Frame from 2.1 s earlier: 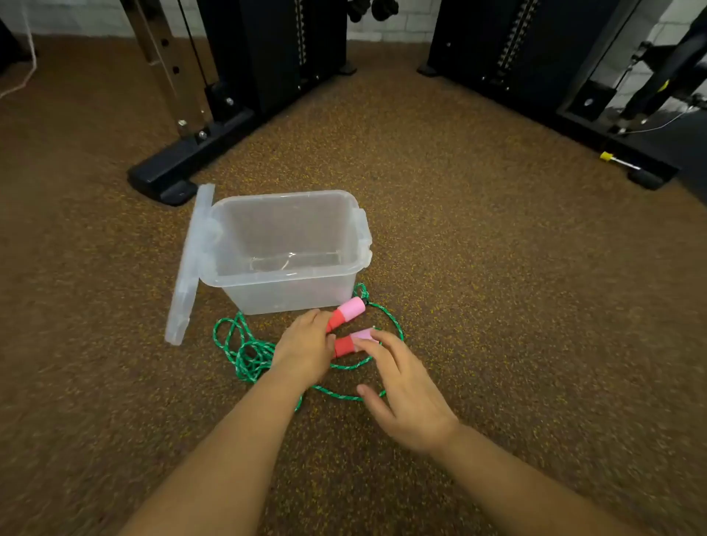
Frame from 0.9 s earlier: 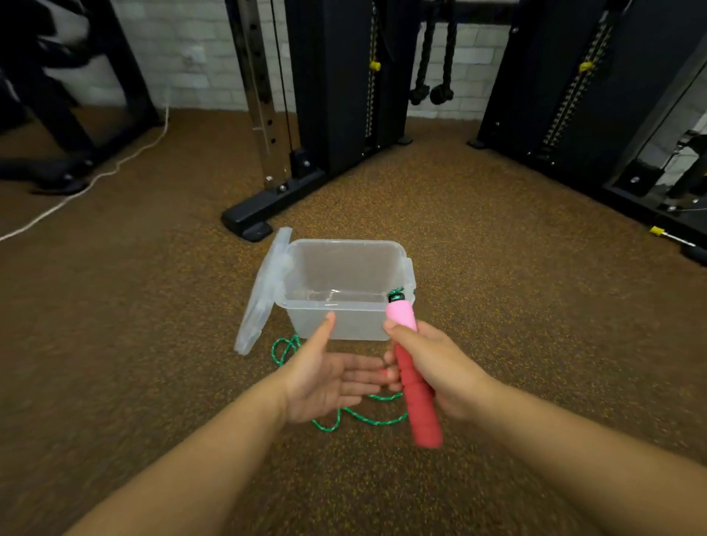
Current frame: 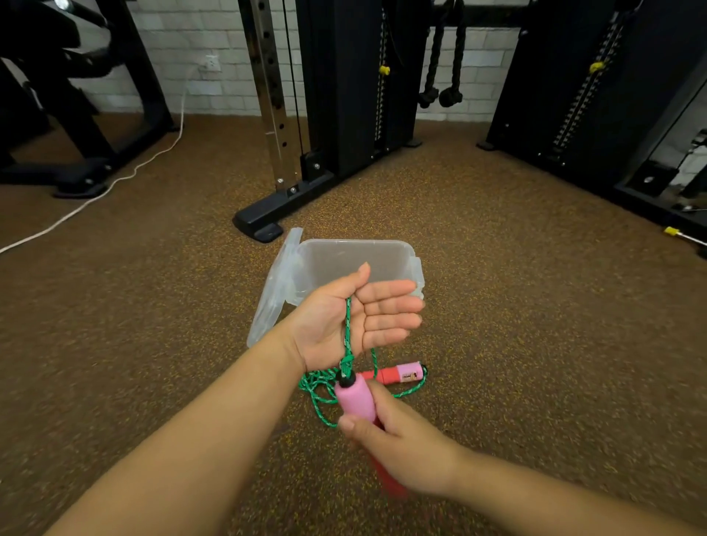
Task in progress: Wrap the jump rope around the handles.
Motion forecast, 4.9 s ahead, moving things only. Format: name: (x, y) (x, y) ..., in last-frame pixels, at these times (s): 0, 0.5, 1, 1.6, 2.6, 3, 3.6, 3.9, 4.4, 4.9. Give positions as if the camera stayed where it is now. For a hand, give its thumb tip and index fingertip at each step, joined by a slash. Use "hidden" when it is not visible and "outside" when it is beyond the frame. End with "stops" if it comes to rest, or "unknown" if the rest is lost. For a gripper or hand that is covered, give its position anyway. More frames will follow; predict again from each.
green jump rope with pink and red handles: (351, 381) (350, 392) (342, 356) (338, 379) (352, 348) (355, 366) (361, 352) (349, 335) (348, 349) (326, 368)
left hand: (369, 267)/(416, 293) (404, 298)/(445, 354) (342, 260)/(392, 279) (372, 296)/(391, 345) (318, 240)/(377, 271) (358, 263)/(432, 342) (382, 270)/(423, 280) (343, 254)/(365, 257) (333, 255)/(388, 291) (387, 313)/(388, 348)
right hand: (336, 416)/(337, 399) (376, 346)/(369, 325) (359, 378)/(359, 382) (366, 338)/(372, 355) (374, 373)/(392, 386) (386, 307)/(392, 328) (395, 322)/(391, 351) (384, 361)/(388, 387) (376, 359)/(382, 377) (412, 315)/(405, 294)

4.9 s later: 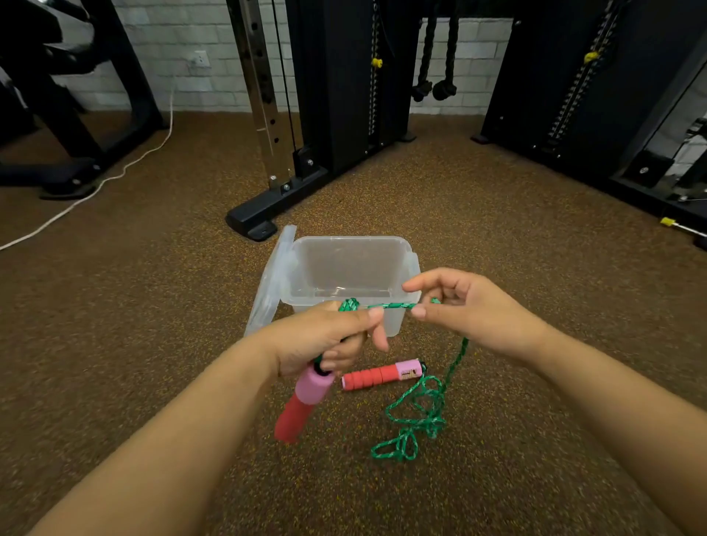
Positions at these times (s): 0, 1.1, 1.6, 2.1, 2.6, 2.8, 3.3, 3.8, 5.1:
green jump rope with pink and red handles: (323, 370) (333, 309) (355, 363) (334, 351) (326, 314) (330, 320) (356, 368) (335, 336) (334, 337)
left hand: (384, 311)/(386, 348) (306, 229)/(346, 239) (354, 258)/(423, 332) (372, 260)/(412, 286) (304, 227)/(355, 257) (287, 225)/(338, 264) (367, 260)/(437, 360) (372, 258)/(417, 283) (373, 271)/(413, 312)
right hand: (411, 313)/(402, 292) (384, 360)/(405, 374) (382, 298)/(395, 313) (397, 302)/(395, 333) (368, 352)/(372, 374) (361, 361)/(370, 379) (384, 295)/(393, 301) (389, 306)/(379, 333) (380, 300)/(379, 327)

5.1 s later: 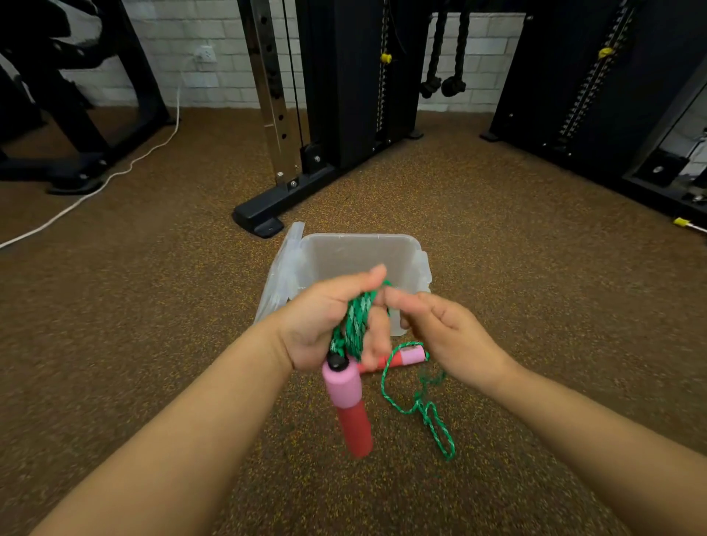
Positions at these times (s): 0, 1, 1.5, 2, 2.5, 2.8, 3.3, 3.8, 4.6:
green jump rope with pink and red handles: (348, 337) (369, 346) (345, 334) (330, 312) (358, 343) (352, 313) (369, 317) (382, 311) (340, 303)
left hand: (389, 270)/(430, 312) (412, 280)/(433, 346) (385, 252)/(394, 297) (332, 209)/(334, 252) (393, 237)/(385, 286) (393, 248)/(411, 245) (353, 225)/(409, 272) (421, 320)/(408, 364) (371, 264)/(353, 301)
right hand: (395, 299)/(392, 327) (424, 279)/(427, 312) (424, 281)/(421, 313) (419, 324)/(413, 350) (395, 319)/(379, 299) (400, 332)/(391, 353) (390, 332)/(387, 356) (407, 281)/(413, 318) (422, 304)/(424, 294)

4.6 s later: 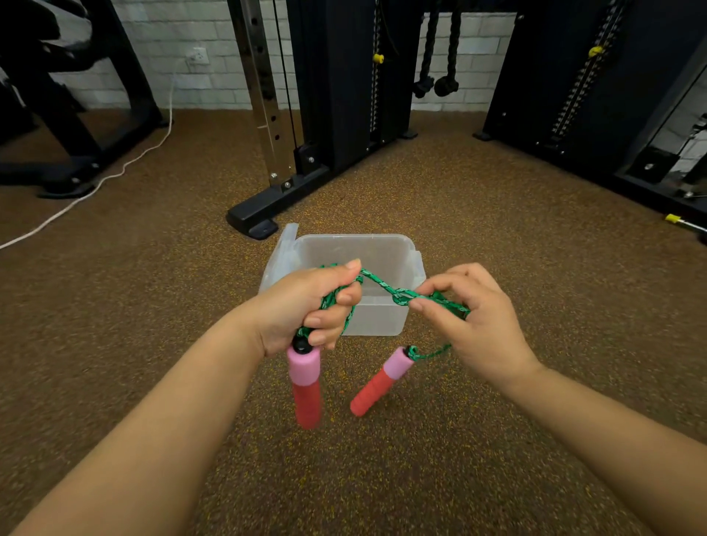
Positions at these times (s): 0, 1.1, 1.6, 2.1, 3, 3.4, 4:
green jump rope with pink and red handles: (331, 304) (310, 304) (314, 304) (342, 300) (362, 302) (388, 325) (346, 282)
left hand: (362, 264)/(344, 302) (341, 250)/(326, 284) (325, 227)/(359, 247) (317, 225)/(363, 245) (396, 322)/(393, 345) (420, 357)/(431, 377) (327, 198)/(393, 215)
right hand: (414, 304)/(416, 294) (427, 321)/(413, 291) (419, 308)/(403, 325) (351, 377)/(383, 385) (394, 296)/(396, 289) (415, 262)/(421, 303) (394, 345)/(394, 351)

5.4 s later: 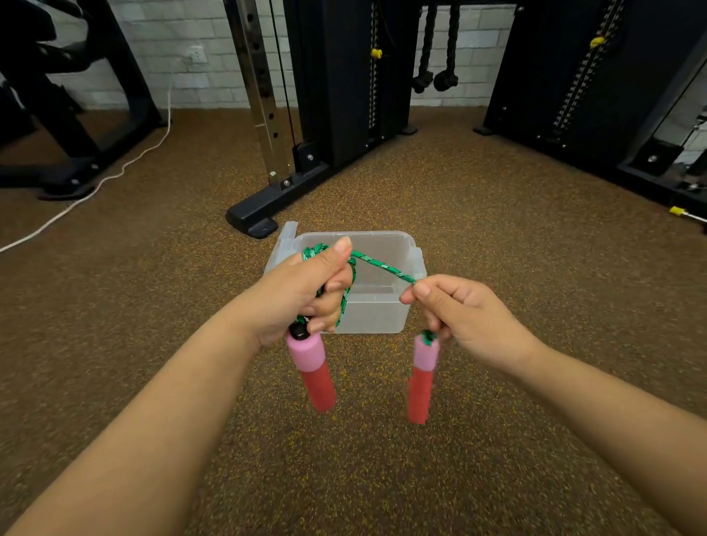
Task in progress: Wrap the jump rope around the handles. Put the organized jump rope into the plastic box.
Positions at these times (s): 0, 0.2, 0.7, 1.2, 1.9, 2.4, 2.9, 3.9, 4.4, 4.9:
green jump rope with pink and red handles: (337, 296) (350, 297) (312, 277) (338, 288) (388, 329) (380, 319) (384, 306) (317, 310) (260, 335) (245, 339)
clear plastic lid with handle: (279, 250) (279, 250) (279, 250) (279, 250) (279, 250) (279, 250) (279, 250) (279, 250) (279, 250) (161, 270)
left hand: (351, 242)/(331, 290) (363, 246)/(342, 296) (301, 198)/(364, 220) (314, 218)/(364, 241) (411, 290)/(368, 318) (412, 352)/(391, 347) (415, 351)/(410, 339) (296, 285)/(317, 279) (243, 314)/(267, 307) (229, 315)/(252, 311)
right hand: (415, 287)/(400, 303) (419, 284)/(405, 306) (398, 320)/(387, 343) (371, 338)/(373, 348) (400, 286)/(377, 278) (384, 340)/(367, 325) (399, 313)/(372, 291) (368, 317)/(365, 302) (280, 299)/(280, 309) (260, 310)/(259, 318)

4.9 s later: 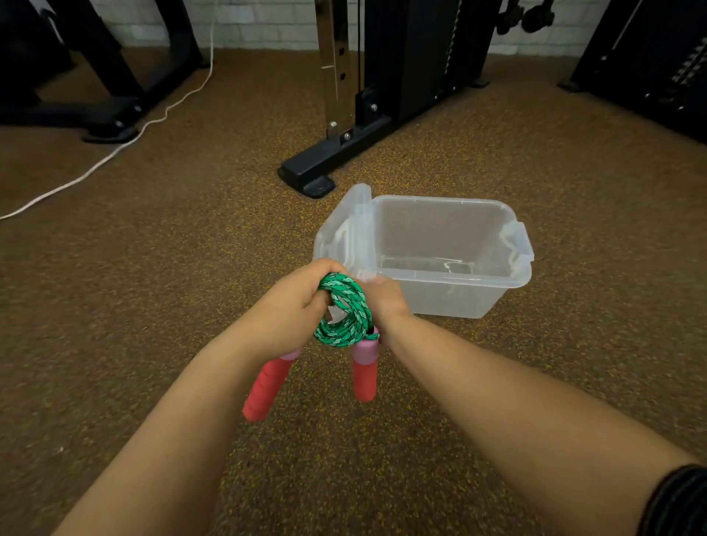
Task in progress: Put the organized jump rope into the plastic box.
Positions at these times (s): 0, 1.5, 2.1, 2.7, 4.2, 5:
green jump rope with pink and red handles: (340, 320) (575, 322) (536, 320) (490, 315) (527, 321) (488, 323)
clear plastic box: (444, 253) (444, 253) (444, 253) (450, 244) (478, 380) (486, 377)
clear plastic lid with handle: (347, 243) outside (637, 387) (662, 400) stops
left hand: (320, 290)/(349, 287) (561, 280)/(591, 284) (524, 283)/(545, 286) (472, 282)/(495, 283) (500, 279)/(550, 282) (476, 304)/(488, 297)
right hand: (341, 283)/(339, 293) outside (666, 442)/(669, 458) (499, 257)/(503, 269) (526, 323)/(524, 301) (466, 375)/(506, 328)

